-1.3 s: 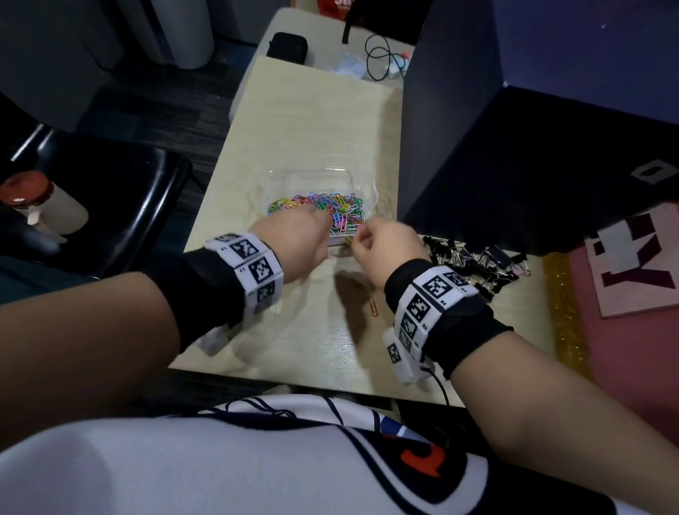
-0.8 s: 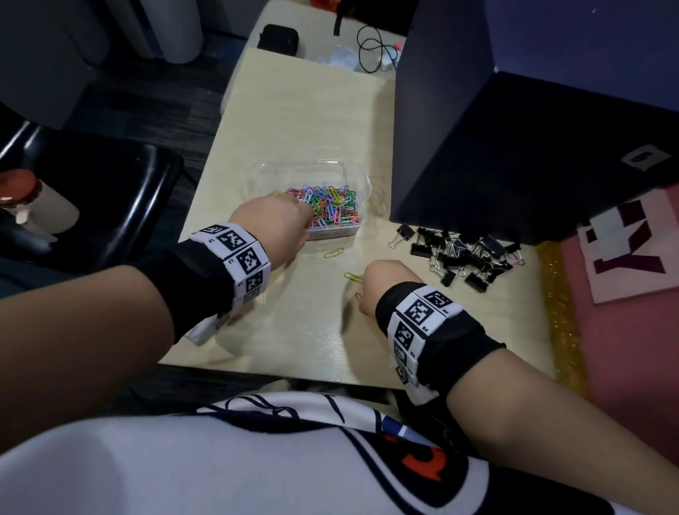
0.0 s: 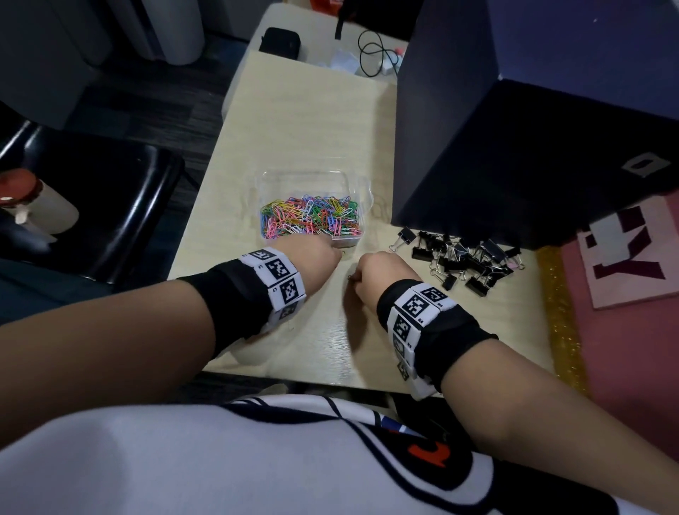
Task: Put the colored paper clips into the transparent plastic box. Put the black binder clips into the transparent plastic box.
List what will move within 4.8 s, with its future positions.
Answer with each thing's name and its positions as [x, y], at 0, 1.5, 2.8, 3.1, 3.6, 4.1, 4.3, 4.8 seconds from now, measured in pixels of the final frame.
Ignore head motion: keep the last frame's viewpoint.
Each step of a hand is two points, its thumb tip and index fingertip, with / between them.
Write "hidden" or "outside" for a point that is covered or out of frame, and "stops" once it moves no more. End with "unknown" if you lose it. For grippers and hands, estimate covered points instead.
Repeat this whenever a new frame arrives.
transparent plastic box: [312, 207] [314, 204] [304, 204] [298, 188] [329, 211] [324, 215] [319, 211] [319, 211]
bunch of black binder clips: [463, 260] [463, 260] [463, 260] [463, 260] [460, 255] [423, 262] [422, 266] [419, 272]
left hand: [315, 262]/[325, 258] [306, 243]/[317, 209] [278, 204]/[267, 190] [348, 224]/[336, 206] [341, 243]/[350, 242] [297, 236]/[350, 201] [376, 261]/[387, 245] [380, 284]/[383, 276]
right hand: [366, 275]/[361, 270] [351, 245]/[344, 225] [351, 256]/[344, 262] [409, 258]/[420, 244] [445, 286]/[468, 250] [419, 290]/[443, 255] [414, 299]/[427, 259] [433, 290]/[439, 276]

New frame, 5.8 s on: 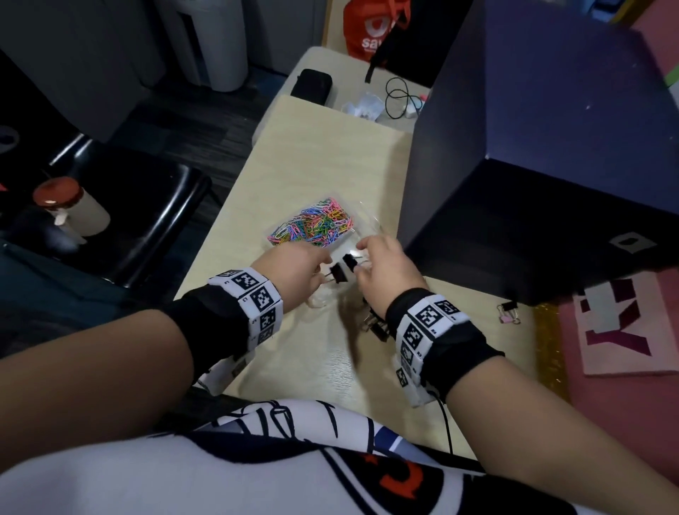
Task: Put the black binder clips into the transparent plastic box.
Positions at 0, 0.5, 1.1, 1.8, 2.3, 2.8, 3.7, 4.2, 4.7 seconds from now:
transparent plastic box: [321, 242] [343, 260] stops
bunch of black binder clips: [376, 324] [376, 324] [376, 324] [376, 324] [376, 324] [411, 321] [411, 323] [406, 318] [413, 328]
black binder clip: [350, 260] [359, 272] stops
black binder clip: [337, 273] [328, 290] hidden hidden [348, 291] stops
black binder clip: hidden hidden hidden hidden hidden hidden [342, 270] [331, 292] [331, 292]
left hand: [324, 271]/[329, 260] [312, 279]/[307, 278] [309, 279]/[307, 278] [298, 272]/[303, 276] [303, 261]/[304, 260] [379, 344]/[394, 326] [346, 280]/[350, 264] [359, 331]/[381, 312] [358, 327]/[376, 319]
right hand: [357, 262]/[358, 246] [325, 291]/[337, 293] [320, 299]/[314, 282] [325, 302]/[338, 285] [409, 296]/[421, 279] [404, 341]/[419, 303] [436, 302]/[434, 287] [397, 332]/[413, 298] [411, 329]/[422, 317]

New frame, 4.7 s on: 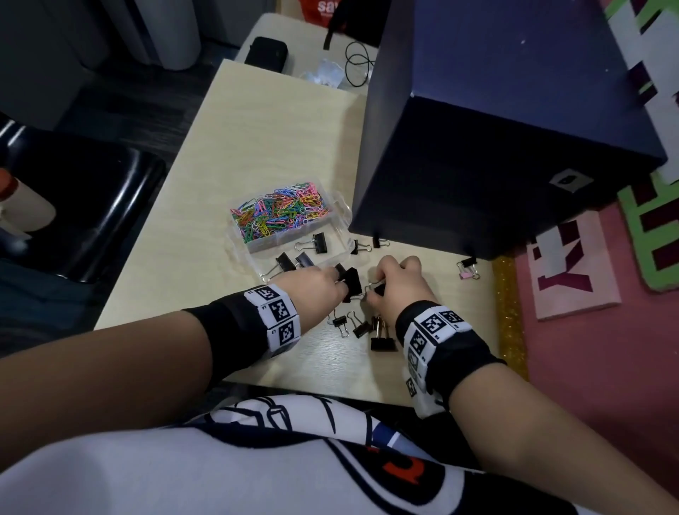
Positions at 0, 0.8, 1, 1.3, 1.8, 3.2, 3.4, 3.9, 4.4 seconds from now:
bunch of black binder clips: [366, 289] [309, 242] [309, 251] stops
pink binder clip: [468, 273] [468, 273] [468, 273] [468, 273] [468, 273] [468, 273] [468, 273] [425, 292] [385, 309]
left hand: [314, 295]/[333, 285] [268, 246]/[273, 247] [282, 259]/[282, 260] [324, 297]/[340, 286] [313, 302]/[332, 293] [307, 292]/[308, 289] [299, 301]/[316, 290] [300, 256]/[299, 242] [330, 298]/[345, 285]
right hand: [370, 292]/[379, 280] [310, 251]/[304, 225] [336, 238]/[332, 217] [366, 271]/[361, 256] [435, 271]/[462, 259] [398, 281]/[379, 273] [375, 258]/[367, 254] [350, 239]/[345, 222] [381, 359]/[398, 308]

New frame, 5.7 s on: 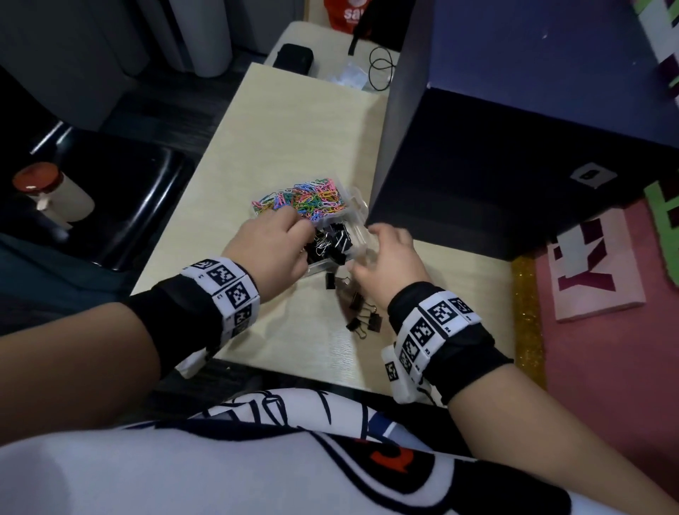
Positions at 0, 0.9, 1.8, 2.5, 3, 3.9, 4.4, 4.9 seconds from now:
left hand: [301, 256]/[300, 246] [323, 294]/[345, 280] [340, 281]/[343, 264] [342, 267]/[348, 256] [308, 271]/[316, 266] [360, 278]/[372, 269] [343, 294]/[364, 277] [345, 296]/[354, 285]
right hand: [351, 262]/[369, 227] [367, 318]/[377, 290] [364, 306]/[382, 274] [371, 304]/[386, 278] [381, 299]/[393, 287] [385, 289]/[375, 277] [401, 304]/[398, 295] [400, 284]/[393, 283]

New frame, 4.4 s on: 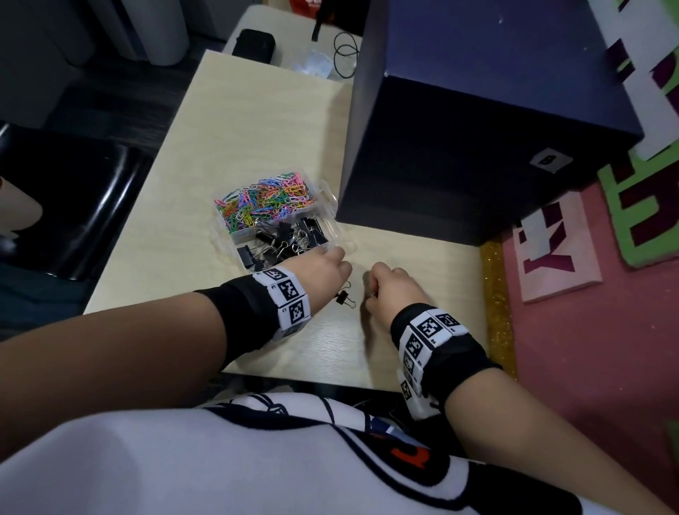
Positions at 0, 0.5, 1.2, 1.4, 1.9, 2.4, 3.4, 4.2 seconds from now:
transparent plastic box: [274, 220] [274, 220] [274, 220] [274, 220] [274, 220] [274, 220] [282, 253] [300, 268]
small black binder clip: [343, 297] [343, 297] [343, 297] [343, 297] [379, 290] [342, 267] hidden hidden
left hand: [316, 291]/[337, 272] [319, 293]/[327, 281] [275, 256]/[271, 242] [315, 299]/[322, 287] [316, 303]/[331, 297] [303, 284]/[311, 274] [244, 215]/[240, 220] [257, 250]/[237, 258]
right hand: [375, 297]/[371, 289] [373, 277]/[366, 277] [344, 242]/[329, 226] [383, 266]/[384, 257] [381, 291]/[378, 285] [341, 269]/[343, 264] [302, 261]/[292, 236] [318, 279]/[321, 251]

